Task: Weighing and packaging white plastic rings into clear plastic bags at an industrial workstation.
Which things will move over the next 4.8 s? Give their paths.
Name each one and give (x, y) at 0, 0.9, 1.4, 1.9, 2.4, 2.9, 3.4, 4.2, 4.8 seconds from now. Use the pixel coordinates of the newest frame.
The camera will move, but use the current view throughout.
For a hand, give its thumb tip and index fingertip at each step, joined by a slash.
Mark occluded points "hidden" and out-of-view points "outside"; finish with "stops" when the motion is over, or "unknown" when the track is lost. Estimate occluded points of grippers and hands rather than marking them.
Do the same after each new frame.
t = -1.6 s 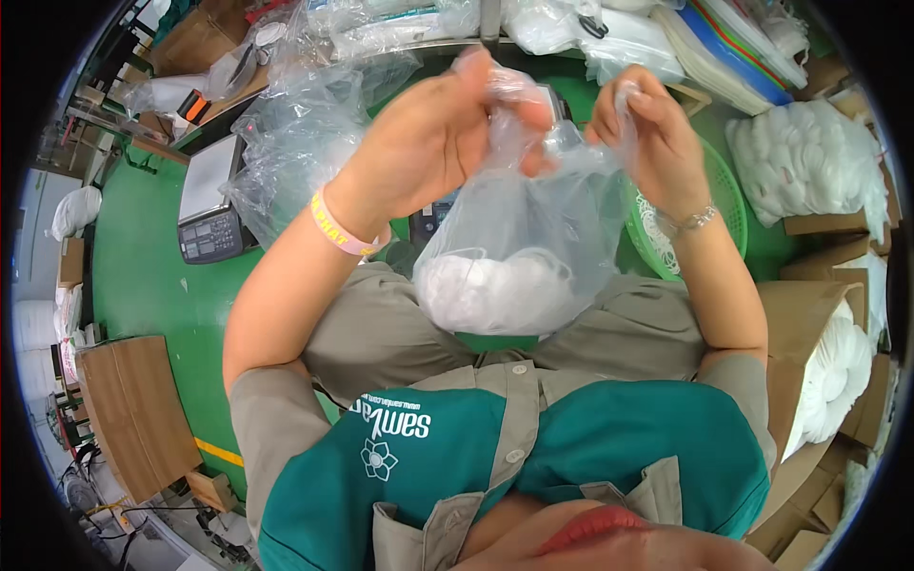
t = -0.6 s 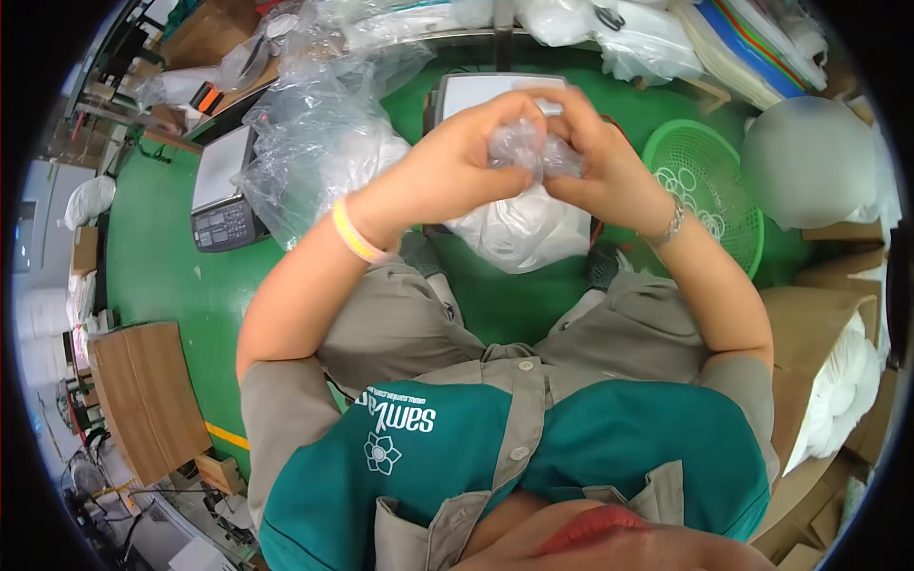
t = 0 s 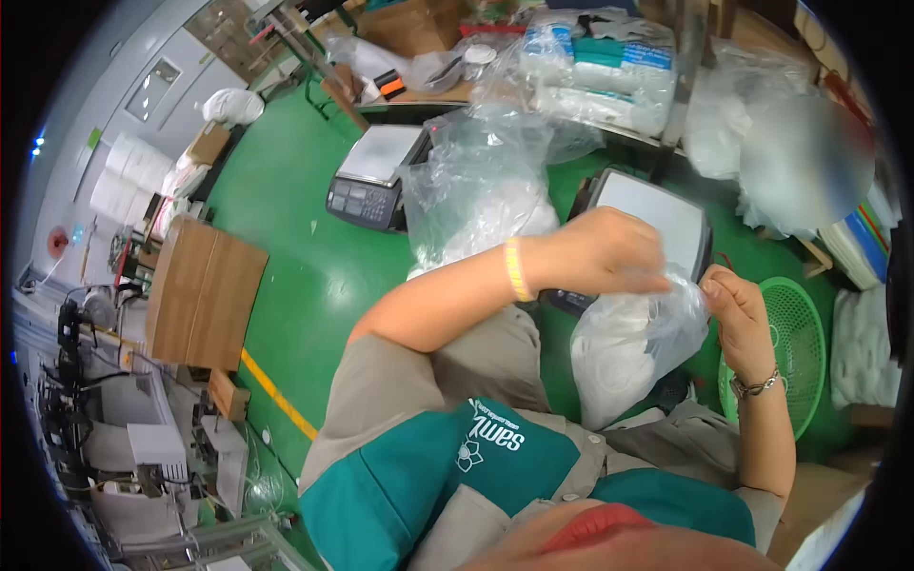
clear plastic bag of white rings: (636, 343) (610, 321) (817, 275) hidden hidden hidden hidden hidden hidden
clear plastic bag of white rings: (471, 214) (471, 214) (471, 214) (473, 231) (610, 294) (718, 356) (691, 368) (697, 332) (675, 307)
left hand: (660, 293)/(627, 269) (679, 316)/(699, 295) (625, 263)/(650, 172) (482, 210)/(480, 202) (635, 263)/(623, 244) (609, 229)/(606, 195) (652, 343)/(635, 357) (710, 274)/(697, 282) (683, 296)/(691, 277)
right hand: (703, 284)/(705, 307) (627, 314)/(634, 263) (844, 325)/(853, 307) unknown

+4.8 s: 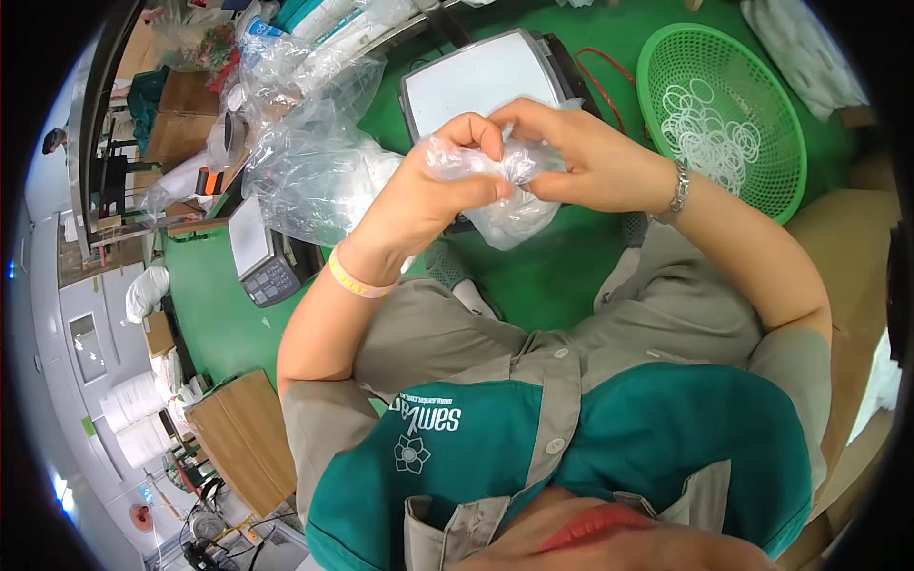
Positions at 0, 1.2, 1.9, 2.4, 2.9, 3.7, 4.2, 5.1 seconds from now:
clear plastic bag of white rings: (507, 200) (453, 213) (468, 369) hidden hidden hidden hidden hidden
clear plastic bag of white rings: (326, 178) (326, 178) (326, 178) (326, 178) (344, 253) (488, 244) (455, 302) (469, 280)
left hand: (502, 183)/(496, 152) (470, 211)/(439, 171) (607, 276)/(593, 247) (365, 164)/(345, 140) (354, 188)/(351, 186) (397, 218)/(379, 194) (374, 222)/(429, 123) (472, 177)/(484, 190)
right hand: (533, 178)/(500, 126) (600, 88)/(601, 117) (597, 125)/(588, 118) unknown

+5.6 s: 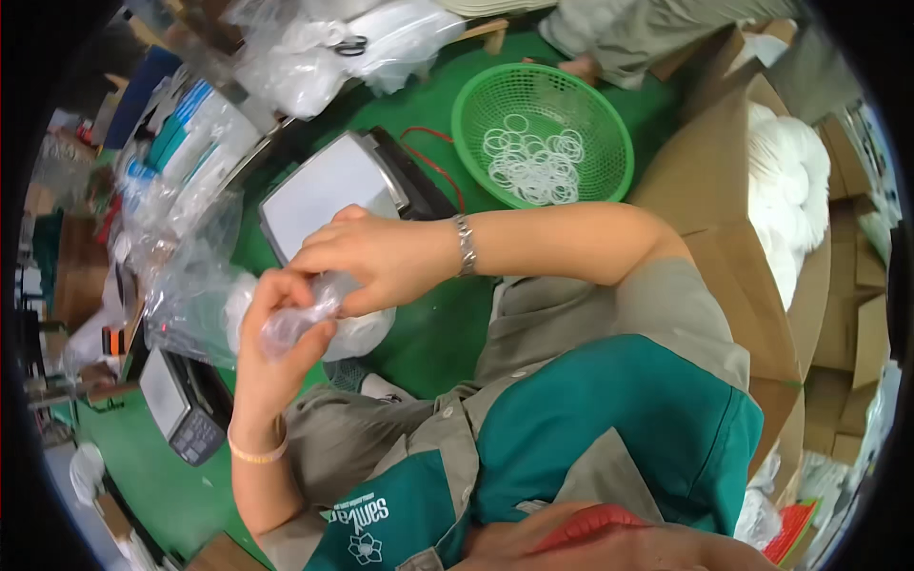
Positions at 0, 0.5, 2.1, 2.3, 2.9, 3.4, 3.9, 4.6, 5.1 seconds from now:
clear plastic bag of white rings: (336, 317) (379, 346) (372, 166) hidden hidden hidden hidden hidden hidden
clear plastic bag of white rings: (207, 303) (207, 303) (207, 303) (207, 303) (211, 355) (340, 315) (378, 309) (400, 306) (355, 372)
left hand: (327, 328)/(302, 303) (304, 313)/(278, 312) (324, 257)/(266, 188) (177, 258)/(150, 245) (173, 293)/(169, 291) (308, 391)/(270, 329) (277, 361)/(253, 319) (308, 369)/(290, 351) (186, 323)/(290, 248)
right hand: (346, 311)/(301, 287) (292, 290)/(336, 319) (467, 109)/(442, 86) (335, 154)/(309, 99) (360, 137)/(324, 95) (306, 291)/(299, 272) (495, 198)/(484, 180) (462, 211)/(480, 193) (373, 205)/(390, 206)

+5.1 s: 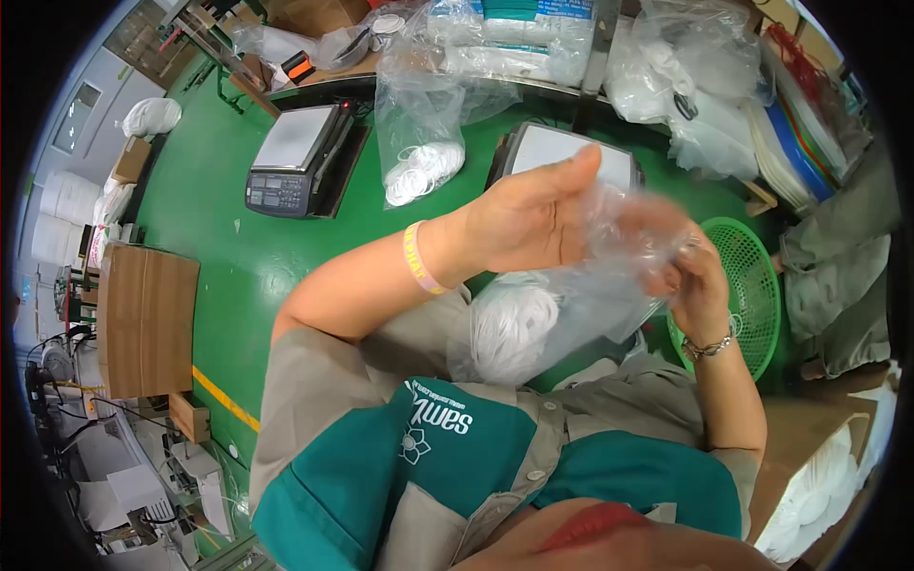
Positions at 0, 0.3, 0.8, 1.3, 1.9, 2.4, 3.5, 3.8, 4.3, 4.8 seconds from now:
clear plastic bag of white rings: (550, 307) (574, 331) (563, 309) (590, 287) (557, 327) (626, 282) hidden hidden hidden hidden
left hand: (592, 153)/(675, 215) (616, 337)/(645, 314) (633, 277)/(627, 271) (598, 291)/(619, 260) (600, 285)/(589, 270) (609, 271)/(640, 212) (445, 148)/(457, 122) (424, 159)/(438, 144) (413, 161)/(414, 146) (398, 110)/(409, 90)
right hand: (685, 242)/(684, 251) (633, 303)/(638, 277) (665, 247)/(676, 248) (622, 285)/(619, 244) (650, 275)/(655, 304) (696, 319)/(710, 268) unknown

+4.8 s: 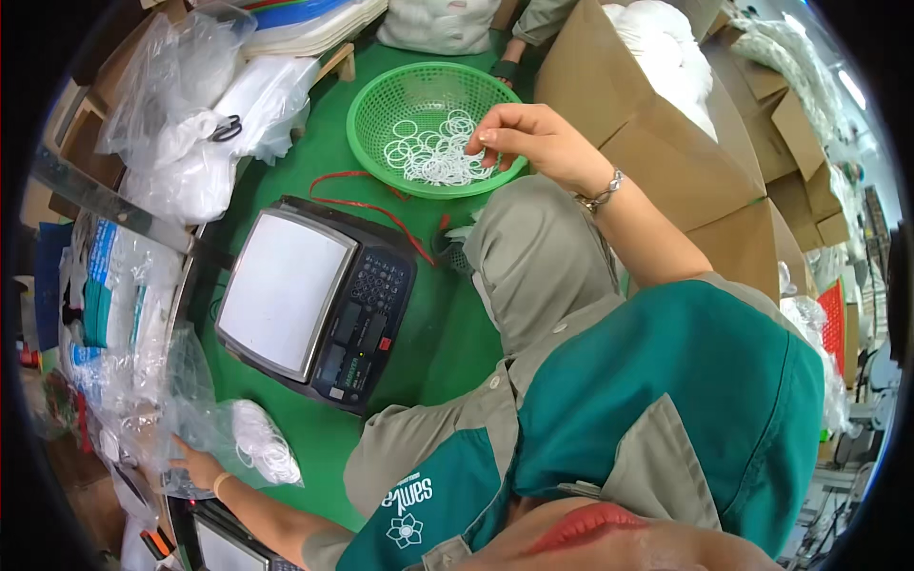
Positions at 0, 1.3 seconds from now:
clear plastic bag of white rings: (236, 440) (408, 361)
left hand: (195, 463)/(174, 448) (390, 482)/(365, 487)
right hand: (480, 134)/(472, 147) (518, 268)/(505, 246)

